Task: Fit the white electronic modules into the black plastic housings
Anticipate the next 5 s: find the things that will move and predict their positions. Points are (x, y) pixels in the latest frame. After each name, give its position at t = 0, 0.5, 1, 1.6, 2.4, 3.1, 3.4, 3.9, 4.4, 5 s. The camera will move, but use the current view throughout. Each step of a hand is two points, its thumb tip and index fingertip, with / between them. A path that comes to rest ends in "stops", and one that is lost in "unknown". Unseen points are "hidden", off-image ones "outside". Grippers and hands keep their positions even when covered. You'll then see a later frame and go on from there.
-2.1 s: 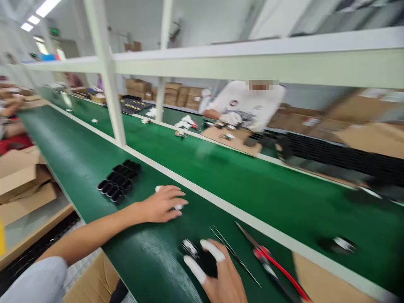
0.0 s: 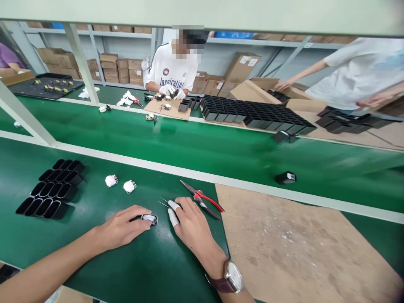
black housing with white module fitted: (148, 221) (147, 211) (146, 204) (130, 148) (149, 152) stops
white electronic module: (129, 186) (129, 186) (129, 186) (129, 186) (125, 185) (146, 204) (148, 210) (149, 210) (146, 215) (147, 215)
metal tweezers: (175, 208) (179, 209) (181, 210) (184, 201) (185, 208) stops
left hand: (143, 228)/(152, 227) (143, 207)/(142, 206) (137, 194)/(138, 197) (129, 141)/(126, 140) (94, 175)/(90, 183) (143, 226)/(137, 210) (136, 223)/(139, 200) (130, 219)/(140, 195) (135, 219)/(144, 195) (137, 217)/(146, 196)
right hand: (176, 209)/(170, 204) (164, 214)/(160, 207) (165, 214)/(159, 209) (188, 205)/(178, 202) (133, 195)/(123, 186) (155, 215)/(147, 209) (151, 215)/(149, 204) (157, 214)/(150, 201) (156, 220)/(148, 211) (156, 221)/(148, 215)

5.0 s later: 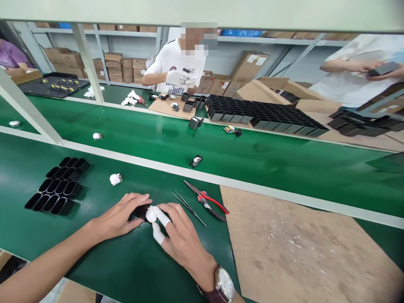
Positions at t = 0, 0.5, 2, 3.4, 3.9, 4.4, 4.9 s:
black plastic housing: (140, 212) (142, 215) (143, 215) (145, 211) (144, 211) (145, 211) (149, 210)
metal tweezers: (189, 208) (189, 208) (189, 208) (165, 211) (166, 212) (166, 211) (177, 203)
left hand: (141, 216)/(150, 196) (143, 219)/(153, 200) (142, 223)/(150, 196) (144, 216)/(146, 205) (144, 216)/(145, 202) (144, 216)/(145, 201) (142, 217)/(150, 216)
right hand: (160, 221)/(152, 214) (161, 222)/(154, 222) (168, 212)/(165, 200) (170, 214)/(165, 221) (167, 215)/(164, 225) (169, 217)/(164, 226) (180, 205)/(173, 202)

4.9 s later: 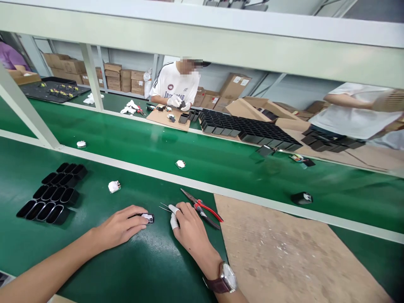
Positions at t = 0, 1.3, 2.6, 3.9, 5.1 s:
black plastic housing: (147, 219) (151, 158) (223, 178) stops
white electronic module: (148, 217) (152, 157) (225, 176) stops
white electronic module: (181, 164) (181, 164) (203, 175) (148, 223) (156, 219)
left hand: (142, 226)/(149, 224) (135, 158)/(135, 154) (90, 194)/(96, 179) (144, 223)/(141, 216) (138, 230)/(145, 205)
right hand: (178, 214)/(171, 210) (157, 229)/(152, 225) (200, 174)/(199, 168) (155, 232)/(150, 215) (165, 226)/(163, 212)

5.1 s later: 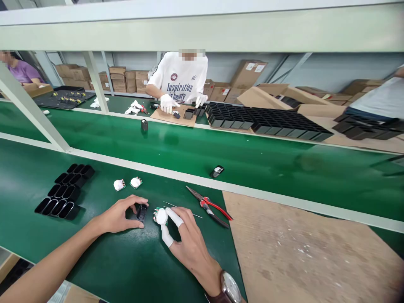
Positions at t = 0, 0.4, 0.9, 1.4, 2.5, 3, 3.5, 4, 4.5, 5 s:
black plastic housing: (141, 213) (143, 215) (147, 216) (149, 216) (143, 220) (150, 216) (153, 220) (146, 159) (136, 162) (136, 162)
white electronic module: (161, 216) (155, 219) (157, 219) (158, 220) (152, 216) (153, 215) (155, 218) (146, 157) (136, 160) (136, 160)
left hand: (143, 227)/(148, 203) (145, 223)/(152, 201) (144, 224)/(153, 203) (145, 223)/(154, 203) (146, 229)/(153, 228) (147, 229)/(152, 228) (147, 227)/(152, 228) (143, 161)/(143, 160) (107, 162)/(102, 161) (115, 181)/(112, 187)
right hand: (168, 223)/(165, 209) (164, 228)/(159, 215) (163, 228)/(157, 225) (163, 229)/(157, 226) (159, 230)/(150, 219) (165, 224)/(159, 209) (179, 213)/(174, 200) (185, 215)/(173, 207) (178, 213)/(172, 206) (136, 188)/(134, 180)

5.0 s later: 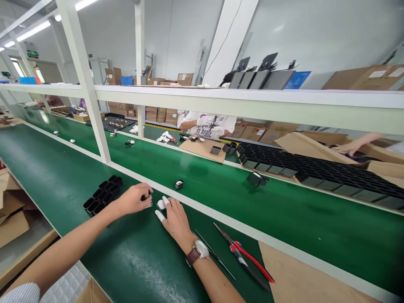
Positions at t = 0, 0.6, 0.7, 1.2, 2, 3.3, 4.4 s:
black plastic housing: (145, 197) (159, 235) (161, 232) (161, 230) (164, 242) (166, 246) (169, 242)
white electronic module: (162, 204) (176, 241) (176, 241) (181, 243) (177, 246) (170, 245) (171, 242)
metal tweezers: (215, 255) (215, 255) (215, 255) (215, 255) (215, 255) (215, 255) (187, 253)
left hand: (147, 198)/(144, 202) (168, 251)/(163, 232) (170, 255)/(168, 227) (163, 242)/(170, 216) (169, 258)/(175, 232) (171, 257)/(180, 241) (170, 250)/(173, 227)
right hand: (162, 209)/(162, 201) (184, 254)/(175, 235) (184, 253)/(176, 239) (186, 249)/(184, 235) (183, 256)/(182, 239) (181, 253)/(180, 242) (191, 254)/(185, 267)

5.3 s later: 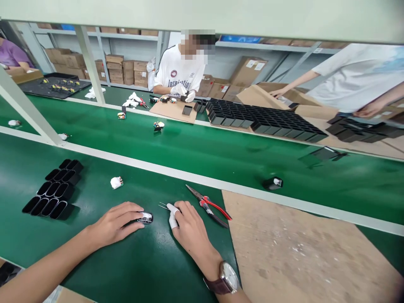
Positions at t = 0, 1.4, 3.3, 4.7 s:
black plastic housing: (145, 218) (140, 162) (165, 153) (165, 153)
white electronic module: (146, 216) (141, 159) (166, 151) (166, 151)
metal tweezers: (174, 210) (178, 203) (171, 195) (172, 199)
left hand: (141, 226)/(146, 217) (138, 165)/(138, 166) (162, 153)/(158, 137) unknown
right hand: (179, 213)/(170, 212) (179, 207)/(172, 199) (169, 210)/(172, 201) unknown

